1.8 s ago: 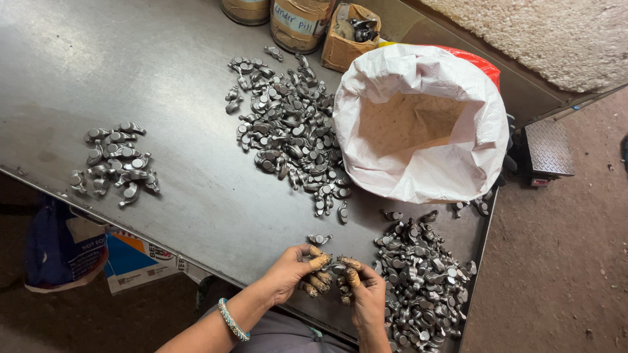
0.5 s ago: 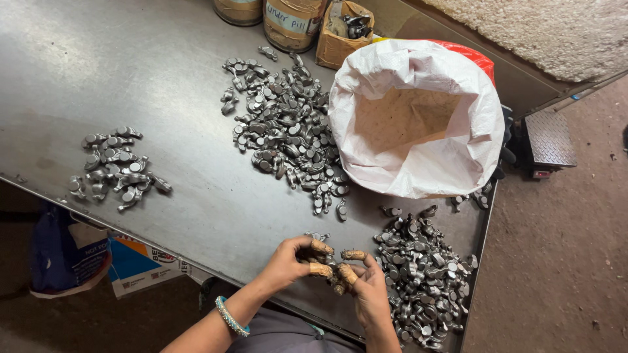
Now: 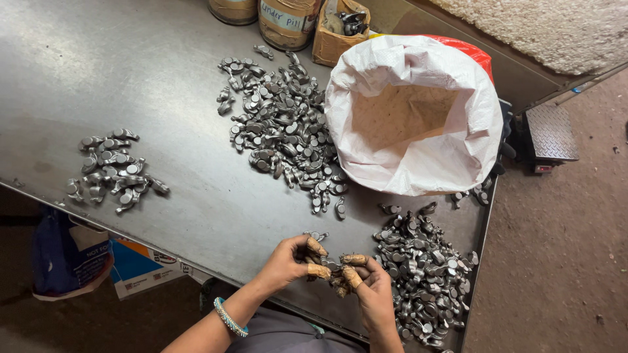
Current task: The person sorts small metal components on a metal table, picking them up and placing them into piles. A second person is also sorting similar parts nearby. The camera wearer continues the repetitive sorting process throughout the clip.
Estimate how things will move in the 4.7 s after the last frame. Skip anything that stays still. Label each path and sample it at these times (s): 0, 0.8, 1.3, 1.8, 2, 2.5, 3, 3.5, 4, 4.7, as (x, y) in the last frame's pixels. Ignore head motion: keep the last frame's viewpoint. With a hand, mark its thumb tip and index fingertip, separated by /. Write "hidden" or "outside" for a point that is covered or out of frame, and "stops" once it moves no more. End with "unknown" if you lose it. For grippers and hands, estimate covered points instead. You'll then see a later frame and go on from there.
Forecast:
small metal rocker arm: (334, 266) (377, 267) hidden hidden hidden hidden hidden hidden hidden hidden
small metal rocker arm: (317, 236) (317, 236) (318, 237) (331, 251) (330, 259) (331, 264) (332, 261) (442, 255) hidden hidden
small metal rocker arm: (339, 208) (339, 208) (339, 208) (339, 208) (339, 208) (339, 208) (339, 208) (339, 208) (342, 212) (367, 261)
handful of metal parts: hidden hidden hidden hidden hidden hidden hidden (272, 163) (267, 141) (287, 175)
left hand: (325, 271)/(323, 256) (321, 261)/(313, 242) (306, 241)/(305, 226) (319, 246)/(320, 246) (323, 250)/(322, 251) (322, 252)/(324, 255) (320, 251)/(326, 251) (287, 202)/(276, 164) (282, 176)/(291, 132) (302, 215)/(294, 169)
right hand: (349, 271)/(347, 260) (384, 268)/(389, 262) (332, 246)/(337, 228) (344, 258)/(342, 248) (350, 260)/(346, 253) (352, 262)/(349, 258) (351, 263)/(349, 256) (438, 258)/(453, 255) (333, 214)/(346, 202) (371, 270)/(378, 245)

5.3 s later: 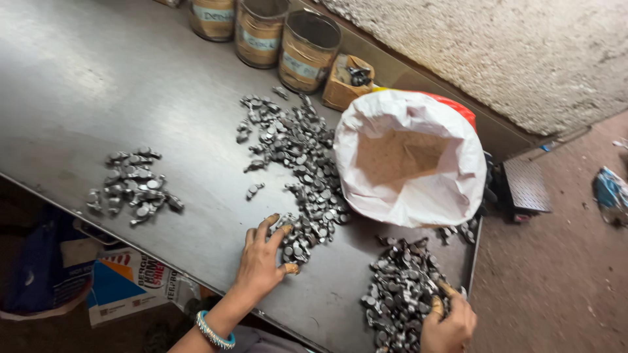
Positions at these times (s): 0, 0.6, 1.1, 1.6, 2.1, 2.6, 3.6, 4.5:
handful of metal parts: (292, 241) (297, 250) (300, 255) (304, 263) (302, 262) hidden hidden hidden
small metal rocker arm: hidden (319, 267) (343, 296) (349, 296) (378, 281) hidden hidden hidden
small metal rocker arm: hidden hidden hidden hidden hidden (321, 281) (403, 297) hidden
small metal rocker arm: hidden hidden hidden hidden hidden (314, 298) (314, 298) (329, 291)
left hand: (295, 270)/(288, 228) (289, 278)/(282, 229) (301, 281)/(289, 229) (306, 289)/(292, 241) (301, 283)/(290, 242) (309, 278)/(309, 262) (309, 281)/(299, 264) (305, 287)/(298, 258)
right hand: (437, 296)/(444, 283) (317, 280)/(319, 260) (344, 305)/(347, 287) (349, 304)/(357, 280) (368, 283)/(377, 268) (325, 287)/(329, 278) (400, 296)/(406, 292) (340, 295)/(348, 284)

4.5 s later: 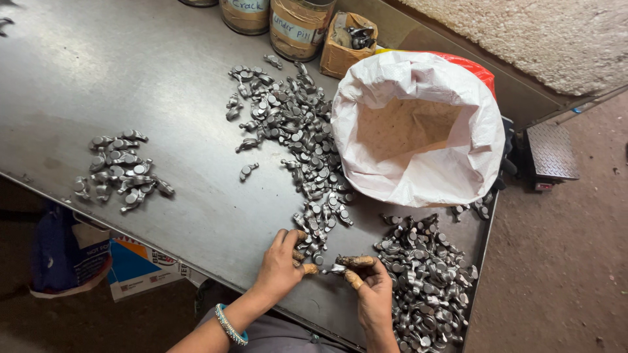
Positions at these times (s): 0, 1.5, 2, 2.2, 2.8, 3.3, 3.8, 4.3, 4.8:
small metal rocker arm: hidden (330, 278) (348, 276) (340, 276) (335, 277) (327, 284) (293, 227) (297, 107) hidden
small metal rocker arm: hidden hidden hidden hidden hidden hidden (317, 259) (317, 253) (335, 263)
left hand: (310, 266)/(302, 238) (318, 267)/(318, 266) (332, 279)/(334, 269) (332, 282)/(328, 271) (324, 280)/(322, 271) (316, 286)/(319, 275) (290, 233)/(285, 226) (311, 99)/(291, 102) (313, 183)/(307, 172)
right hand: (346, 273)/(354, 262) (339, 282)/(344, 273) (355, 287)/(369, 272) (349, 290)/(368, 268) (342, 291)/(359, 265) (331, 297)/(342, 268) (322, 277)/(340, 251) (310, 265)/(322, 236) (325, 267)/(336, 252)

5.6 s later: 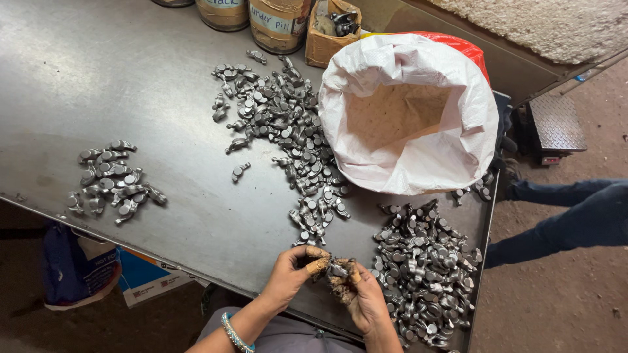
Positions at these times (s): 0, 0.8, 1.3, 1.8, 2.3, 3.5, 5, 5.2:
small metal rocker arm: hidden hidden hidden (329, 235) (340, 253) hidden hidden hidden
left hand: (323, 262)/(327, 257) (303, 255)/(295, 206) (304, 257)/(299, 222) (301, 254)/(299, 224) (325, 274)/(321, 239) (311, 258)/(309, 234) (318, 258)/(315, 243) (319, 261)/(315, 245)
right hand: (352, 266)/(341, 262) (322, 252)/(333, 230) (393, 267)/(393, 258) (326, 244)/(334, 231) (350, 254)/(352, 249) (408, 254)/(419, 251) (362, 271)/(359, 257) (372, 268)/(370, 255)

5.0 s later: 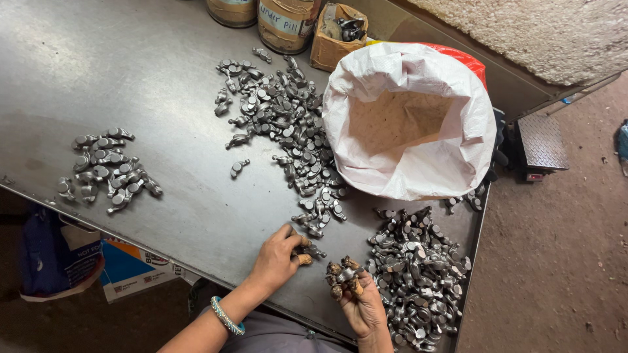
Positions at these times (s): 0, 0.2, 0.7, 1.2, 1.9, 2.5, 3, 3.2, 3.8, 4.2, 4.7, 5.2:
small metal rocker arm: (345, 276) (356, 271) (423, 257) hidden hidden hidden hidden hidden hidden hidden hidden hidden
small metal rocker arm: (316, 252) (316, 252) (321, 257) (358, 249) hidden hidden hidden hidden hidden hidden hidden hidden
small metal rocker arm: hidden hidden hidden hidden (303, 225) (433, 265) hidden hidden hidden hidden hidden hidden
small metal rocker arm: hidden hidden hidden hidden hidden (312, 247) (319, 258) (360, 248) hidden hidden hidden hidden
small metal rocker arm: hidden hidden hidden hidden hidden hidden hidden hidden (322, 218) (320, 267) (342, 265) (346, 270)
handful of metal parts: hidden hidden hidden hidden hidden hidden hidden hidden (303, 191) (305, 211) (305, 240) (309, 248)
left hand: (309, 259)/(307, 244) (310, 262)/(307, 246) (312, 263)/(311, 249) (309, 250)/(301, 238) (289, 226)/(288, 216) (301, 249)/(304, 241) (309, 262)/(308, 252) (313, 261)/(306, 238) (299, 222)/(312, 180) (299, 235)/(308, 198) (301, 264)/(307, 225) (303, 271)/(309, 235)
right hand: (352, 275)/(350, 260) (362, 271)/(361, 259) (413, 261)/(428, 255) (365, 260)/(368, 252) (310, 245)/(308, 226) (435, 270)/(441, 259) (327, 264)/(332, 250) (371, 265)/(373, 253) (327, 234)/(325, 208) (320, 279)/(326, 254) (351, 265)/(345, 257) (355, 268)/(348, 259)

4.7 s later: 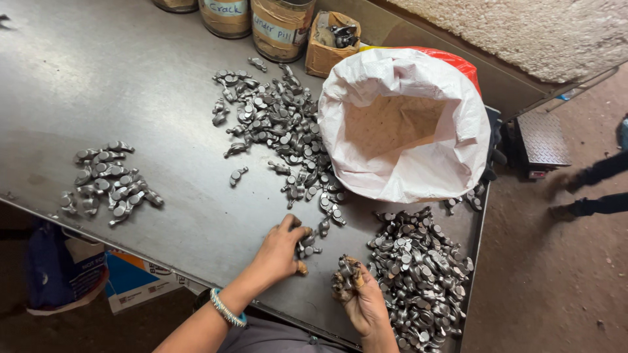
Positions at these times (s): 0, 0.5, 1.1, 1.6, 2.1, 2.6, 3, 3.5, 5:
small metal rocker arm: (345, 270) (349, 274) (422, 260) hidden hidden hidden hidden hidden hidden
handful of metal parts: (307, 245) (311, 253) (310, 255) (291, 251) (298, 251) hidden hidden hidden hidden
small metal rocker arm: hidden hidden hidden (303, 248) (342, 262) (355, 271) (349, 275) (354, 273) hidden
left hand: (304, 270)/(309, 231) (306, 277)/(311, 240) (310, 275)/(312, 238) (294, 272)/(294, 234) (301, 272)/(301, 236) (327, 277)/(325, 253) (337, 285)/(334, 266) (339, 277)/(338, 272) (238, 214)/(221, 196)
right hand: (354, 269)/(347, 261) (358, 272)/(351, 263) (416, 270)/(425, 261) (323, 261)/(307, 241) (346, 273)/(358, 246) (359, 279)/(368, 253) (358, 283)/(363, 259) (358, 282)/(361, 263) (403, 259)/(415, 252)

